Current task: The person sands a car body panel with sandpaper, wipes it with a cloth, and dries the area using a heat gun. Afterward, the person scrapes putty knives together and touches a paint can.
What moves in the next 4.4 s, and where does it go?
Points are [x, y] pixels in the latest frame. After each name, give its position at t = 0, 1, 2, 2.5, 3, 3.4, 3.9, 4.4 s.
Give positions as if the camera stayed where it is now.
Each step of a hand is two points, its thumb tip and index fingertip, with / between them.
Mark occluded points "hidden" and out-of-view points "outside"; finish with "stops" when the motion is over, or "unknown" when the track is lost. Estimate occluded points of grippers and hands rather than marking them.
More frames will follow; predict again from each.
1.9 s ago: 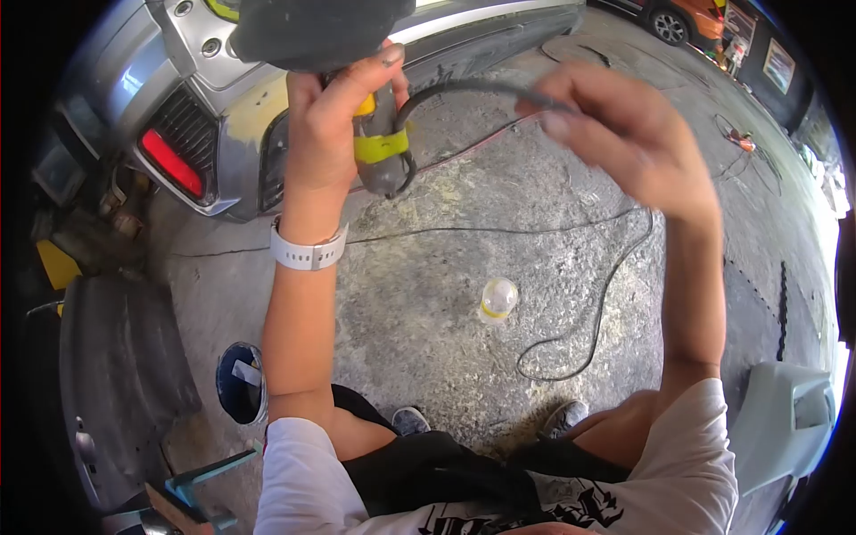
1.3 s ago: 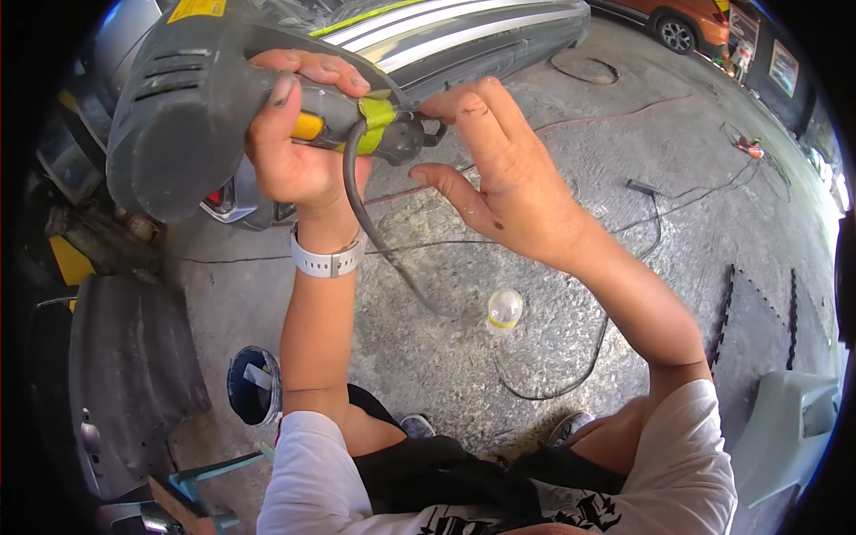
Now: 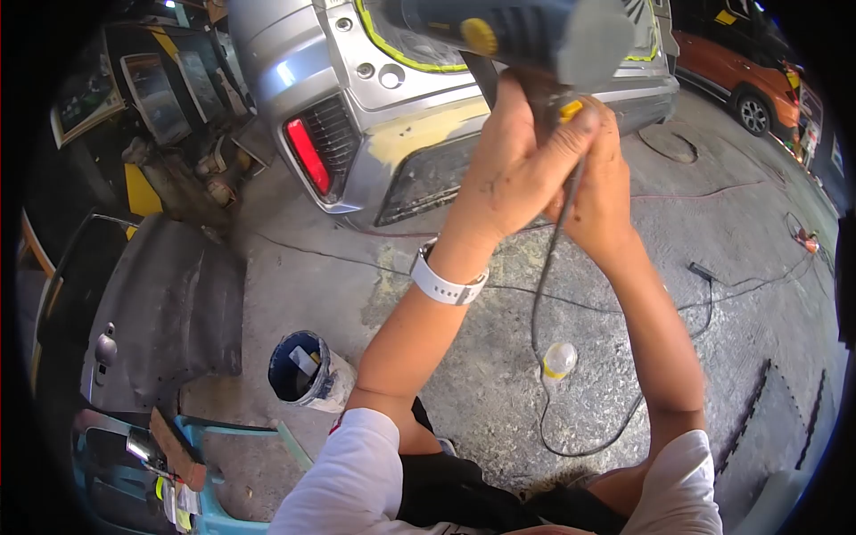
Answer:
dark grey and yellow heat gun: [528, 40] [537, 59] [523, 88] [525, 104] [529, 101] [588, 86] [535, 55] [545, 50]
left hand: [598, 122]/[561, 80] [331, 36]/[331, 20] [357, 96]/[352, 78] [436, 139]/[415, 124] [489, 345]/[504, 309] [473, 376]/[482, 350] [475, 357]/[479, 335] [417, 146]/[394, 112]
right hand: [539, 156]/[580, 93] [532, 132]/[545, 114] [527, 138]/[567, 110] [527, 141]/[566, 109] [531, 151]/[562, 122] [590, 127]/[619, 95] [561, 131]/[587, 100] [568, 132]/[599, 98]

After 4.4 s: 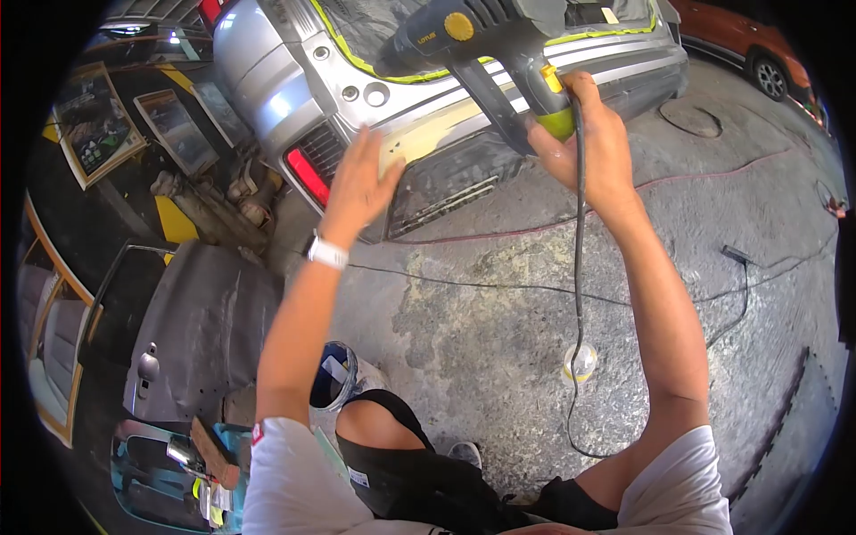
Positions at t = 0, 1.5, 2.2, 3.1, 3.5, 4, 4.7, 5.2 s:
dark grey and yellow heat gun: [488, 43] [513, 56] [460, 70] [464, 71] [467, 77] [486, 89] [512, 78] [509, 66]
left hand: [399, 163]/[375, 132] [376, 192]/[367, 186] [456, 340]/[455, 323] [454, 338]/[452, 320] [444, 304]/[438, 290] [382, 173]/[355, 144] [436, 145]/[410, 94] [388, 187]/[368, 161]
right hand: [532, 125]/[560, 80] [580, 131]/[595, 80] [539, 145]/[546, 88] [549, 145]/[551, 93] [553, 146]/[555, 93] [576, 155]/[573, 99] [605, 144]/[600, 85] [600, 135]/[600, 78]

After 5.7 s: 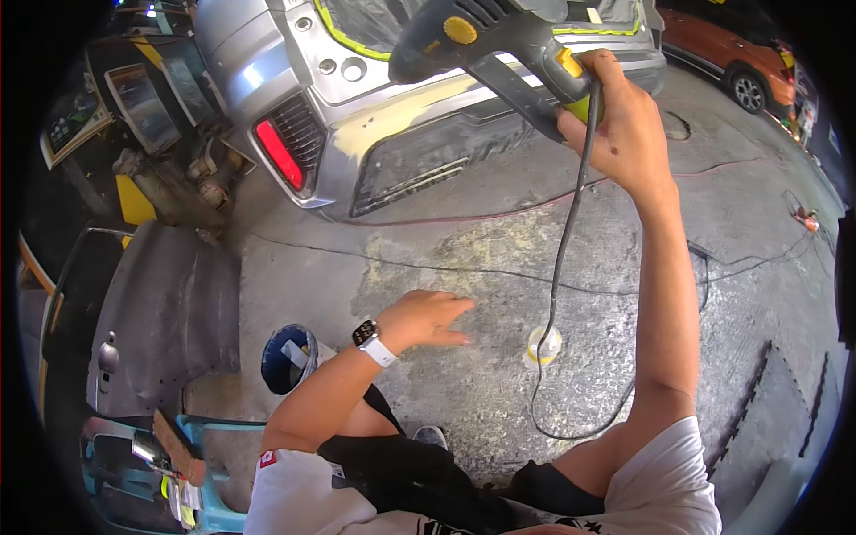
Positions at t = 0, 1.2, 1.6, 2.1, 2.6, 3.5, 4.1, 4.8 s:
dark grey and yellow heat gun: [492, 40] [518, 44] [454, 14] outside outside [466, 16] [481, 39] outside
right hand: [564, 114]/[575, 60] [566, 118]/[585, 81] [490, 104]/[521, 63] [516, 90]/[557, 49] [521, 81]/[564, 50] [511, 102]/[543, 61] [542, 115]/[560, 74] [549, 91]/[587, 52]

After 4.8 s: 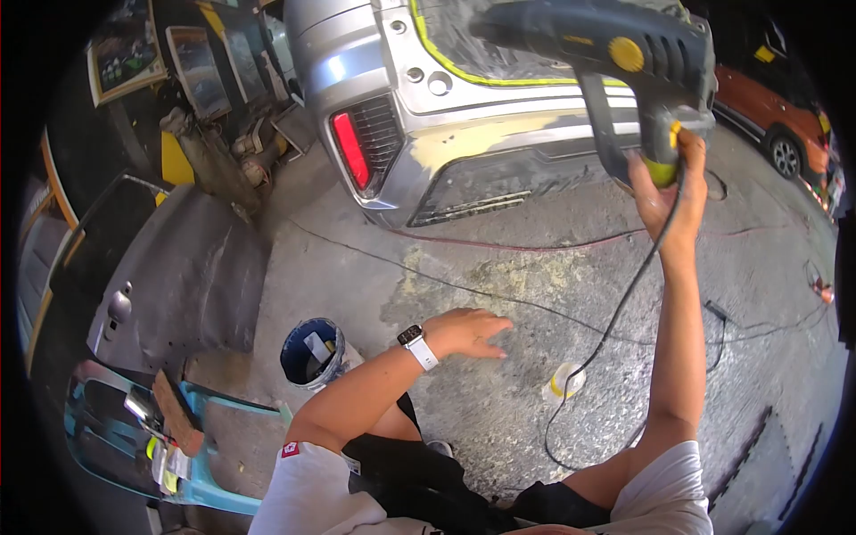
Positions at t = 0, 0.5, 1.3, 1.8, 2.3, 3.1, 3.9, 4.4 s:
dark grey and yellow heat gun: [635, 67] [588, 75] [720, 93] [710, 96] [636, 91] [703, 310] [698, 390] [684, 403]
left hand: [502, 356]/[507, 324] [495, 340]/[500, 304] [452, 116]/[437, 78] [431, 90]/[414, 58] [407, 161]/[389, 128] [701, 286]/[709, 292] [702, 394]/[703, 379] [686, 414]/[691, 394]
right hand: [633, 153]/[670, 126] [621, 166]/[645, 134] [724, 180]/[750, 158] [713, 186]/[738, 159] [654, 184]/[676, 150] [719, 376]/[740, 350] [685, 440]/[700, 425] [666, 463]/[686, 432]

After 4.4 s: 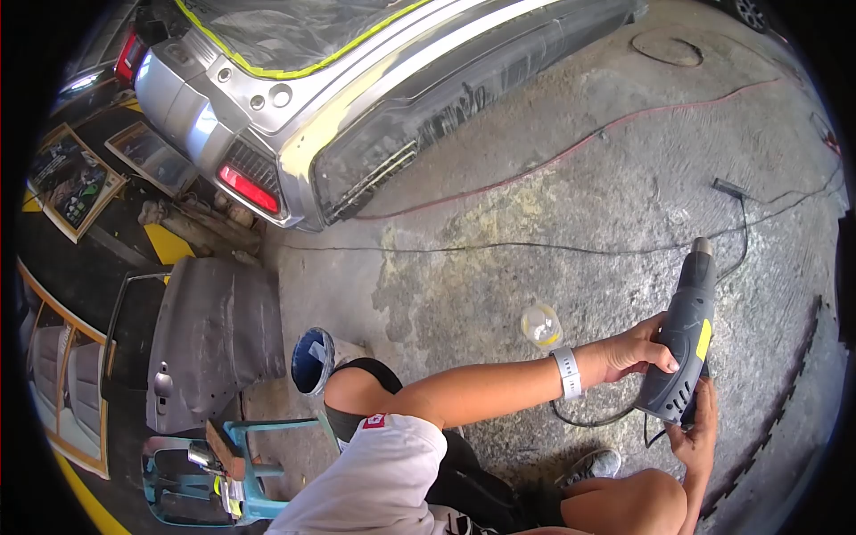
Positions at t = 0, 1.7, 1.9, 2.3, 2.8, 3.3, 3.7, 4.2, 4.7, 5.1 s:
dark grey and yellow heat gun: [682, 341] [722, 371] stops
dark metal putty knife: hidden hidden hidden hidden hidden hidden hidden [217, 500] [220, 499] [190, 482]
putty-stained metal putty knife: hidden hidden hidden hidden hidden hidden hidden hidden [219, 505] [181, 492]

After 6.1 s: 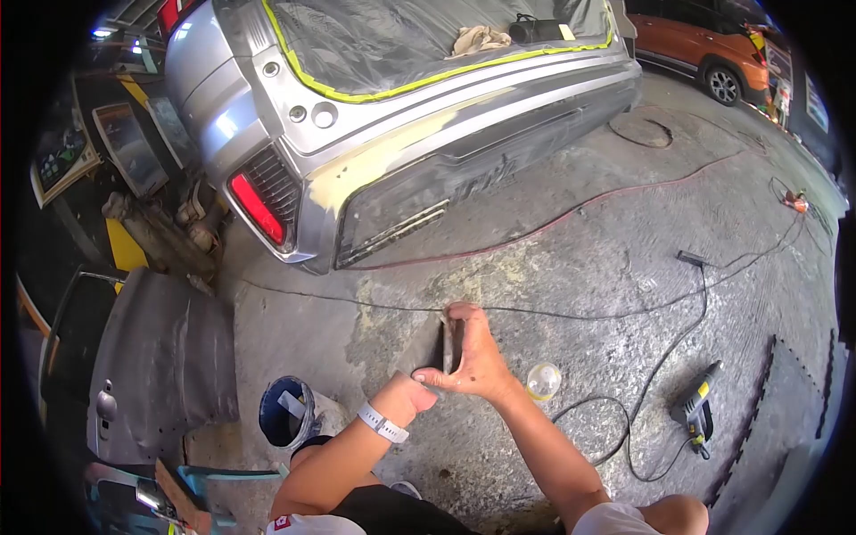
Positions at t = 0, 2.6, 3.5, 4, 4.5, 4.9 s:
dark metal putty knife: [433, 342] hidden hidden hidden hidden [356, 336]
putty-stained metal putty knife: [449, 341] [436, 316] hidden hidden hidden [399, 347]
left hand: [439, 323]/[462, 317] [367, 326]/[369, 308] [334, 324]/[395, 333] [359, 332]/[370, 322] unknown
right hand: [416, 379]/[450, 313] [432, 334]/[453, 282] [380, 376]/[382, 337] [376, 353]/[388, 314] unknown

